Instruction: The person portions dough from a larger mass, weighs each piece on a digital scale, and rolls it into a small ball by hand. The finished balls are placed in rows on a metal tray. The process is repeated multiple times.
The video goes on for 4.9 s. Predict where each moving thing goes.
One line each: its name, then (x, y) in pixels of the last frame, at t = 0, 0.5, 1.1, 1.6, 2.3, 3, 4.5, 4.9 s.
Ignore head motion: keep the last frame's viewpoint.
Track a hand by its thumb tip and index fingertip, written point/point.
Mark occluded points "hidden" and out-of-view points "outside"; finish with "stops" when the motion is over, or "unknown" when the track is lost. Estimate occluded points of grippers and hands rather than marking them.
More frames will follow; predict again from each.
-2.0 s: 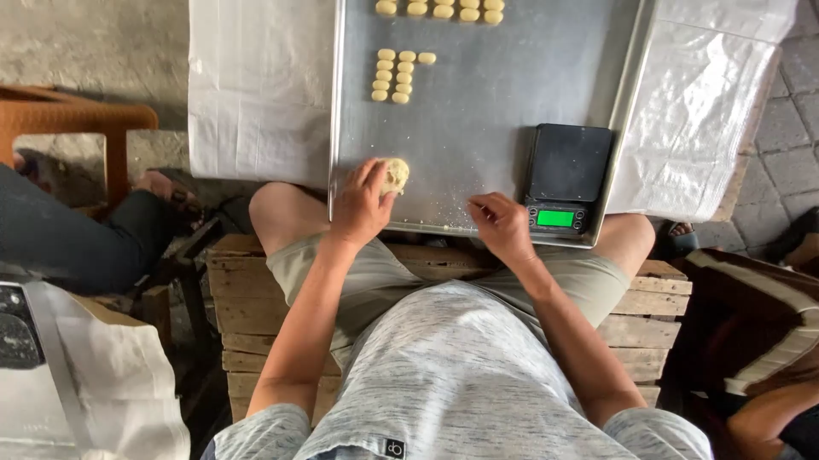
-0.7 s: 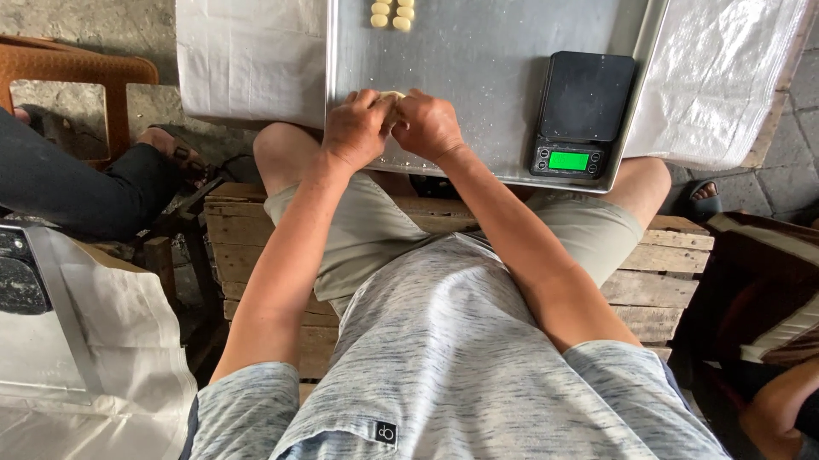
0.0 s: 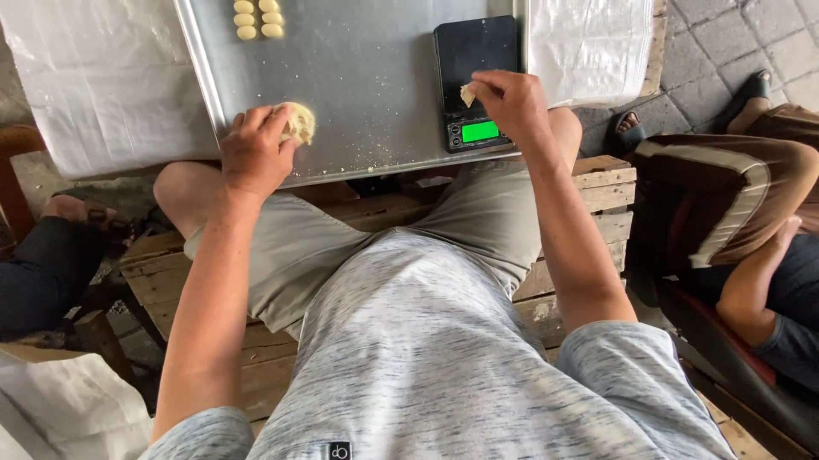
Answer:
left hand: (292, 141)/(287, 110) (291, 141)/(285, 108) (291, 144)/(286, 108) (292, 142)/(287, 108) (309, 147)/(301, 110) (388, 164)/(393, 165) (327, 161)/(329, 160) (293, 131)/(298, 134)
right hand: (472, 86)/(474, 76) (518, 90)/(514, 83) (328, 139)/(331, 131) (312, 136)/(318, 141) (385, 148)/(380, 146) (400, 167)/(398, 167) (491, 84)/(481, 87) (445, 134)/(442, 133)

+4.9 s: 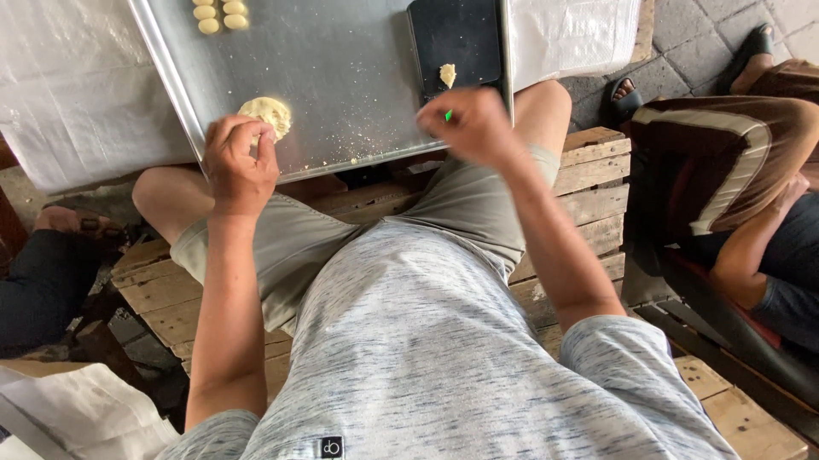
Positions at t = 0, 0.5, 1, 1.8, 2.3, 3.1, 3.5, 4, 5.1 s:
small piece of pale yellow dough: (448, 75) (448, 75) (448, 75) (447, 74) (446, 74) (447, 74) (447, 74) (447, 72) (368, 142)
left hand: (262, 129)/(268, 131) (268, 125)/(251, 110) (260, 128)/(256, 128) (255, 130)/(257, 143) (257, 132)/(259, 141) (259, 131)/(262, 140) (252, 128)/(258, 133) (262, 136)/(266, 135) (372, 158)/(363, 133)
right hand: (421, 119)/(418, 119) (379, 197)/(379, 193) (375, 199)/(376, 196) (453, 76)/(449, 73) (461, 62)/(472, 82) (484, 64)/(501, 78) (482, 57)/(487, 68) (455, 63)/(457, 45) (377, 131)/(371, 139)

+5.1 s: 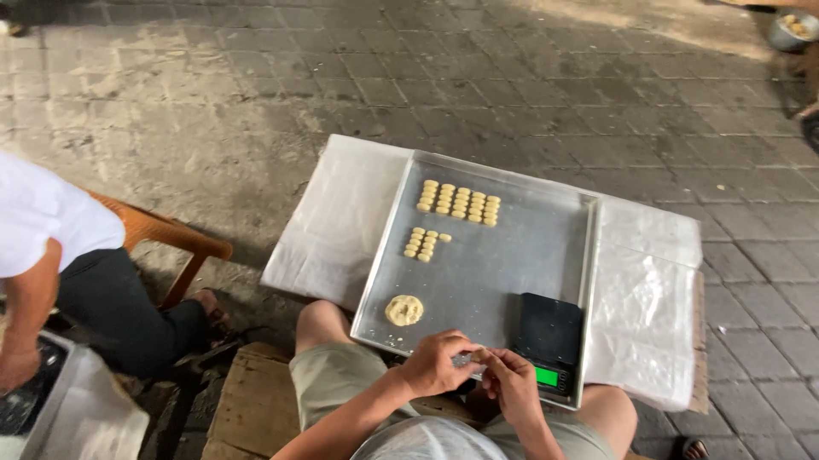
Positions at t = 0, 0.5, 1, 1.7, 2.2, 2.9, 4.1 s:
left hand: (480, 365)/(481, 347) (476, 363)/(479, 358) (476, 365)/(479, 360) (476, 364)/(476, 367) (479, 372)/(480, 370) (485, 373)/(482, 370) (489, 368)/(493, 364)
right hand: (485, 353)/(477, 356) (484, 369)/(479, 360) (470, 368)/(471, 363) (479, 368)/(475, 376) (478, 364)/(482, 376) (486, 362)/(481, 369) (488, 362)/(486, 366)

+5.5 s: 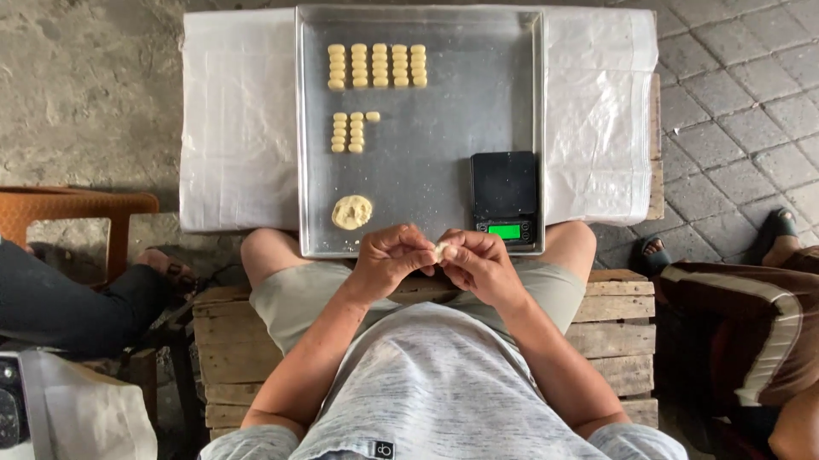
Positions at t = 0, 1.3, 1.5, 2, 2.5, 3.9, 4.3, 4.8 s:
left hand: (435, 256)/(430, 246) (439, 246)/(440, 240) (437, 250)/(438, 245) (440, 248)/(439, 236) (441, 245)/(442, 233) (442, 264)/(449, 251) (442, 266)/(446, 256) (429, 254)/(430, 251)
right hand: (444, 245)/(440, 260) (445, 250)/(444, 237) (449, 242)/(447, 244) (444, 241)/(441, 262) (447, 242)/(437, 244) (447, 262)/(439, 263) (439, 266)/(441, 269) (439, 254)/(436, 253)

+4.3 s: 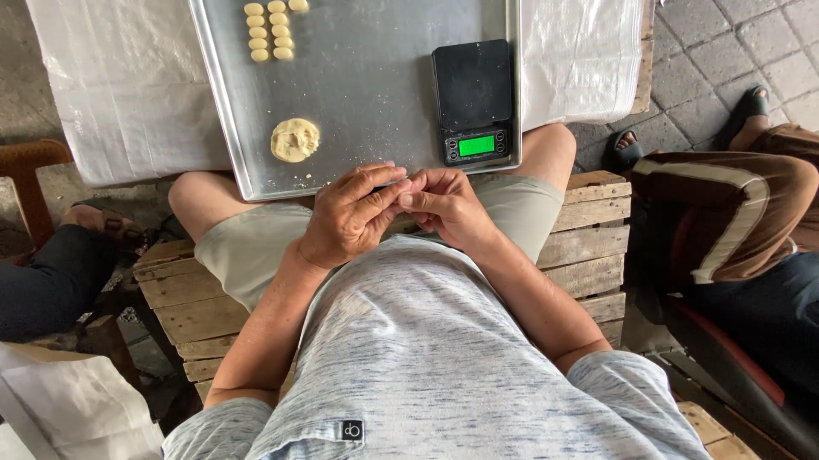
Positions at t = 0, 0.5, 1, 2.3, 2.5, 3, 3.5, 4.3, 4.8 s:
small piece of pale yellow dough: (399, 190) (394, 183) (409, 168) (395, 191) (391, 197) (406, 178) (405, 180) (398, 190) (396, 198)
left hand: (406, 200)/(409, 188) (389, 186)/(390, 183) (401, 190)/(410, 174) (397, 195)/(395, 176) (394, 201)/(391, 187) (404, 198)/(402, 172) (398, 187)/(397, 177) (394, 189)/(389, 184) (389, 184)/(389, 189)
right hand: (403, 198)/(406, 200) (401, 184)/(399, 183) (406, 174)/(405, 167) (407, 189)/(398, 198) (405, 189)/(397, 200) (408, 186)/(409, 189) (410, 182)/(410, 179) (406, 173)/(404, 205) (402, 198)/(397, 192)

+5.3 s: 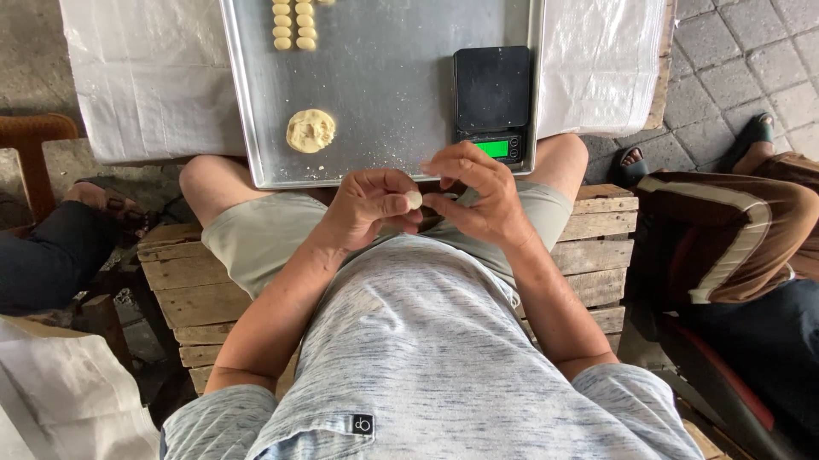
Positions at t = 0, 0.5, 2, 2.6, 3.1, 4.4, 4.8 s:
small piece of pale yellow dough: (413, 199) (421, 180) (412, 215) (407, 180) (406, 175) hidden hidden
left hand: (411, 201)/(415, 195) (411, 182)/(415, 179) (413, 213)/(410, 213) (400, 184)/(399, 173) (400, 179)/(399, 173) (409, 183)/(414, 182) (414, 197)/(418, 192)
right hand: (421, 197)/(424, 172) (421, 187)/(426, 172) (410, 221)/(407, 204) (407, 190)/(412, 174) (412, 179)/(411, 177) (406, 189)/(402, 185) (408, 194)/(404, 185)

